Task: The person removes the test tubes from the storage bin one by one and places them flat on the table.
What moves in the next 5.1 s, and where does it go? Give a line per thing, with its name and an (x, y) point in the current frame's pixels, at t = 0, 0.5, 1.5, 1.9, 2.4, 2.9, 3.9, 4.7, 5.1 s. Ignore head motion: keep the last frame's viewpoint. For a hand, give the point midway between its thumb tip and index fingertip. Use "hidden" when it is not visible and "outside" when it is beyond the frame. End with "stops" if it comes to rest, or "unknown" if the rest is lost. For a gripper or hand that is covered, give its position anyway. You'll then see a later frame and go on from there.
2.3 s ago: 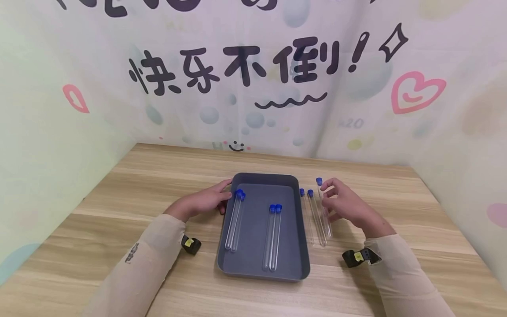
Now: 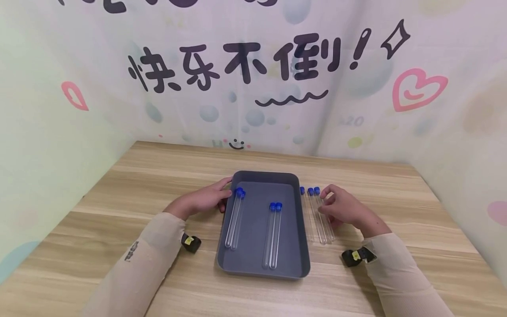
right hand: (318, 204) (318, 205) (319, 196) (313, 192) (294, 188) (264, 183) (242, 191) (238, 200) (238, 201)

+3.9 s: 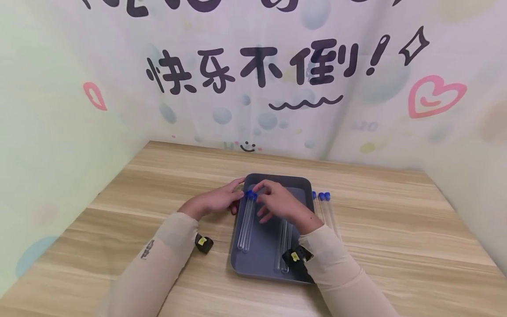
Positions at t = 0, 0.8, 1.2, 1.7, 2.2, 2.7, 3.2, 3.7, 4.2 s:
clear test tube with blue cap: (250, 223) (250, 223) (250, 223) (251, 223) (254, 223) (256, 223) (258, 222) (260, 216) (261, 213)
right hand: (255, 193) (251, 202) (250, 203) (253, 202) (253, 204) (253, 207) (254, 206) (255, 203) (256, 199)

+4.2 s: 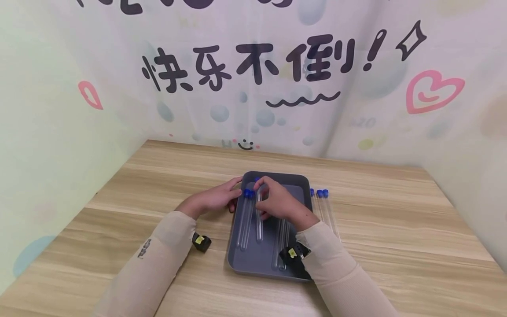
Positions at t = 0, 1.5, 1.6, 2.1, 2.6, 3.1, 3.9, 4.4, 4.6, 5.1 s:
clear test tube with blue cap: (259, 211) (276, 190) (281, 190) (312, 190) (330, 200) (335, 211) (342, 218) stops
right hand: (254, 197) (272, 176) (277, 176) (308, 176) (325, 186) (329, 197) (335, 206) (333, 207) stops

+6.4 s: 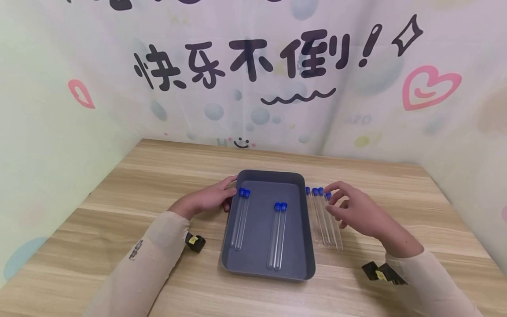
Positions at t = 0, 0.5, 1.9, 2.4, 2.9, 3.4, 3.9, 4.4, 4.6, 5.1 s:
right hand: (323, 201) (300, 209) (245, 190) (244, 193) (246, 194) (245, 197) (242, 201) (240, 207) (240, 206) (244, 200)

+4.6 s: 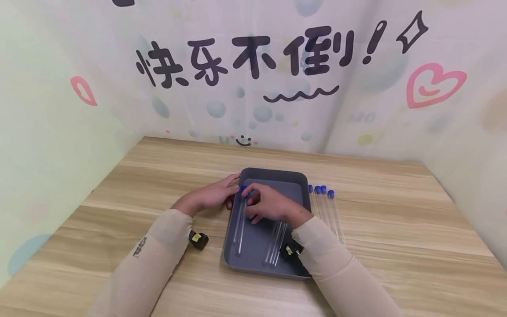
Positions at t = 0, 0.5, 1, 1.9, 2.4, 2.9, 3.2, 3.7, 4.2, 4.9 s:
clear test tube with blue cap: (242, 225) (247, 216) (255, 211) (255, 206) (272, 210) (300, 208) (319, 208) (341, 212) (349, 210) (351, 216)
right hand: (243, 204) (247, 198) (252, 192) (252, 186) (268, 183) (293, 186) (309, 188) (329, 193) (336, 193) (336, 199)

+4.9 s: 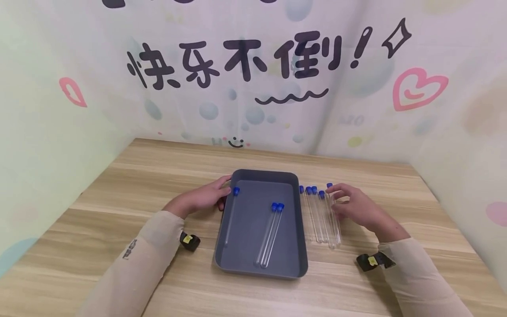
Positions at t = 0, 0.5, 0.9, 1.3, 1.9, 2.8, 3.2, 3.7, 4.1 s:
clear test tube with blue cap: (335, 215) (335, 218) (335, 221) (335, 222) (326, 221) stops
right hand: (327, 199) (326, 203) (326, 204) (326, 203) (327, 200) (312, 189) (287, 183) (255, 181) (242, 182)

